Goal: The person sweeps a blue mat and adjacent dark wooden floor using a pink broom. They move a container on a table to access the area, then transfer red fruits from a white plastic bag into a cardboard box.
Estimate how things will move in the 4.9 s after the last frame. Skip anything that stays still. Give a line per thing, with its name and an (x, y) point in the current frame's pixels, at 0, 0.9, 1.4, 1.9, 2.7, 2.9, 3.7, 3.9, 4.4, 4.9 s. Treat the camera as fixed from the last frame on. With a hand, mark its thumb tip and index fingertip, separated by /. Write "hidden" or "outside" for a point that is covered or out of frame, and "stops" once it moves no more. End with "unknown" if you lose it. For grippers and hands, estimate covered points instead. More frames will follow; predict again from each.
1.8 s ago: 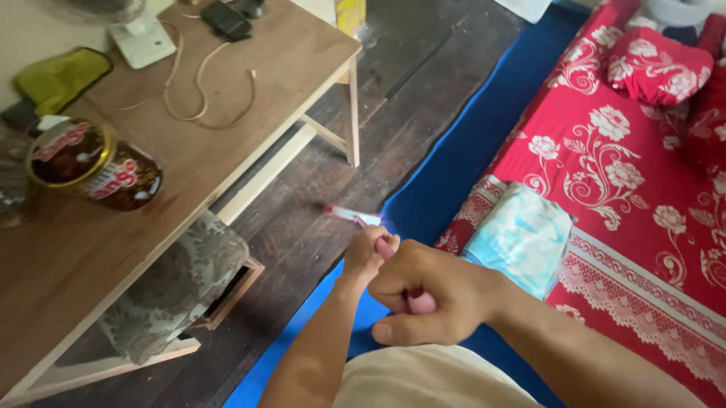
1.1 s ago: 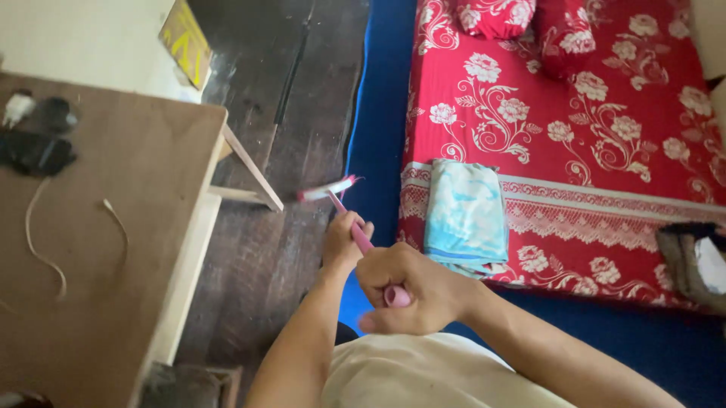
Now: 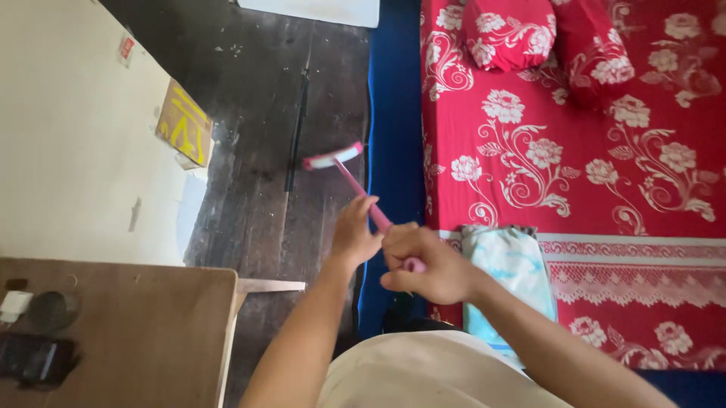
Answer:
pink broom: (356, 187) (354, 58) outside outside outside outside outside outside outside outside
left hand: (383, 231)/(377, 199) (376, 100)/(368, 119) (323, 38)/(310, 31) (416, 11)/(403, 26) (338, 55)/(334, 55) (346, 2)/(333, 8) outside/(249, 3) outside outside outside
right hand: (382, 281)/(413, 283) outside outside outside outside outside outside outside outside outside

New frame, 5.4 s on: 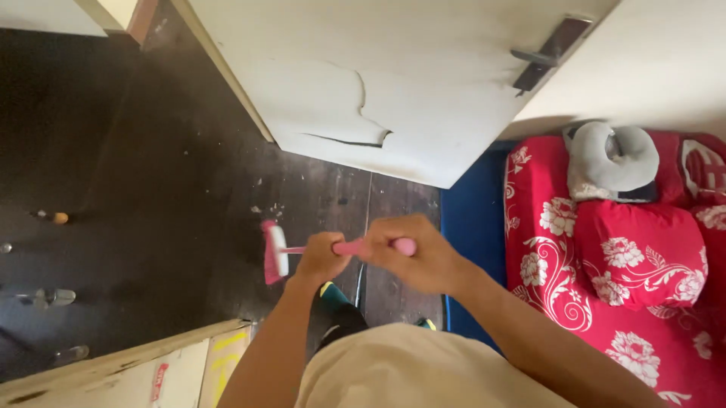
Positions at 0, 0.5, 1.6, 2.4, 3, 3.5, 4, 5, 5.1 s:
pink broom: (297, 250) (208, 174) outside outside outside outside outside outside outside
left hand: (348, 254)/(340, 256) (286, 203)/(277, 206) (105, 164)/(107, 174) (35, 207)/(45, 214) outside/(7, 119) (29, 146)/(39, 148) outside (19, 187)/(38, 195) (24, 186)/(41, 195)
right hand: (359, 250)/(389, 268) (159, 221)/(198, 217) outside outside outside outside outside outside outside

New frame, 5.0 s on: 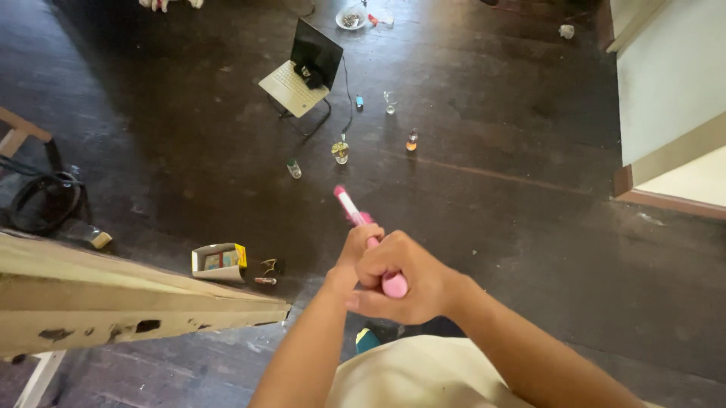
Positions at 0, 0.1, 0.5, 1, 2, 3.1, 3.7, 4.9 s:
pink broom: (363, 224) (363, 224) (392, 201) (406, 206) (361, 255) (335, 250) (354, 227) (545, 137)
left hand: (384, 239)/(378, 248) (385, 243)/(378, 251) (414, 227)/(402, 233) (419, 222)/(411, 234) (388, 267)/(386, 276) (365, 268)/(357, 275) (366, 244)/(373, 248) (542, 180)/(536, 188)
right hand: (352, 300)/(395, 300) (368, 290)/(409, 292) (435, 238)/(477, 238) (468, 257)/(499, 244) (417, 378)/(437, 344) (337, 352)/(362, 335) (375, 289)/(402, 277) (662, 81)/(694, 127)

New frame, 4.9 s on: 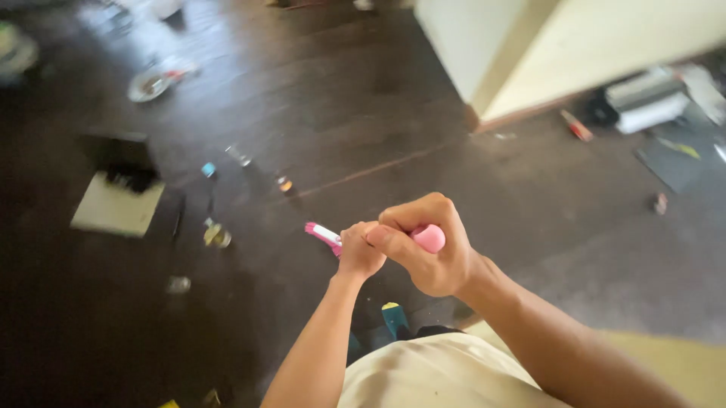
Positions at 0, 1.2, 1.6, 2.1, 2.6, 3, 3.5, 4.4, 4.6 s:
pink broom: (338, 241) (494, 110) (427, 12) outside outside outside outside (383, 71) (367, 153)
left hand: (379, 239)/(379, 246) (492, 158)/(472, 163) (442, 68)/(430, 75) (362, 16)/(354, 29) (350, 54)/(350, 46) (336, 33)/(346, 41) (352, 49)/(341, 44) (351, 113)/(353, 115) (344, 152)/(356, 168)
right hand: (370, 228)/(425, 258) (511, 107)/(541, 130) outside/(456, 0) outside outside outside outside (368, 15)/(384, 6) (383, 12)/outside

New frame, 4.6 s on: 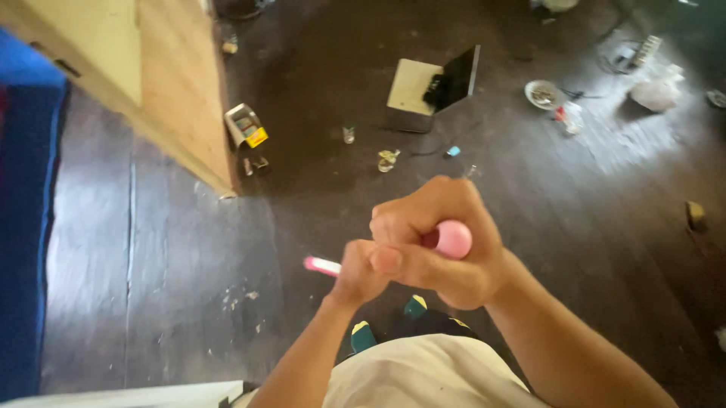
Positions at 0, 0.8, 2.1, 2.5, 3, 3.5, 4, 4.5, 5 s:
pink broom: (338, 269) (318, 259) (378, 301) (493, 353) outside outside outside outside outside
left hand: (396, 263)/(379, 275) (349, 272)/(342, 283) (411, 320)/(398, 327) (493, 376)/(487, 381) outside outside outside outside outside
right hand: (387, 261)/(438, 264) (396, 323)/(404, 306) (430, 387)/outside outside outside outside outside outside outside

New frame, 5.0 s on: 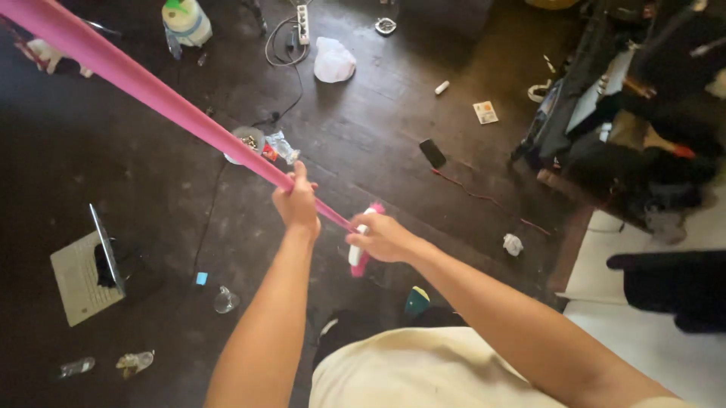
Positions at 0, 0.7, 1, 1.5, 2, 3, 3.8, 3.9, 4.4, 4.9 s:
pink broom: (301, 195) (282, 34) (276, 14) outside outside (232, 55) (242, 60) (244, 61) (247, 54) outside
white plastic bag: (334, 61) (334, 61) (334, 61) (334, 61) (334, 61) (333, 65) (324, 56) (321, 56) (293, 50) outside
left hand: (297, 162)/(301, 182) (275, 8)/(282, 30) outside/(277, 10) outside outside (222, 45)/(230, 52) (225, 47)/(226, 51) (226, 48)/(228, 52) (229, 37)/(231, 42) outside
right hand: (348, 241)/(350, 232) (401, 102)/(403, 108) (395, 74)/(398, 81) (358, 5)/(361, 15) outside (335, 52)/(337, 54) (305, 42)/(299, 43) (301, 43)/(302, 47) (285, 28)/(289, 29) outside

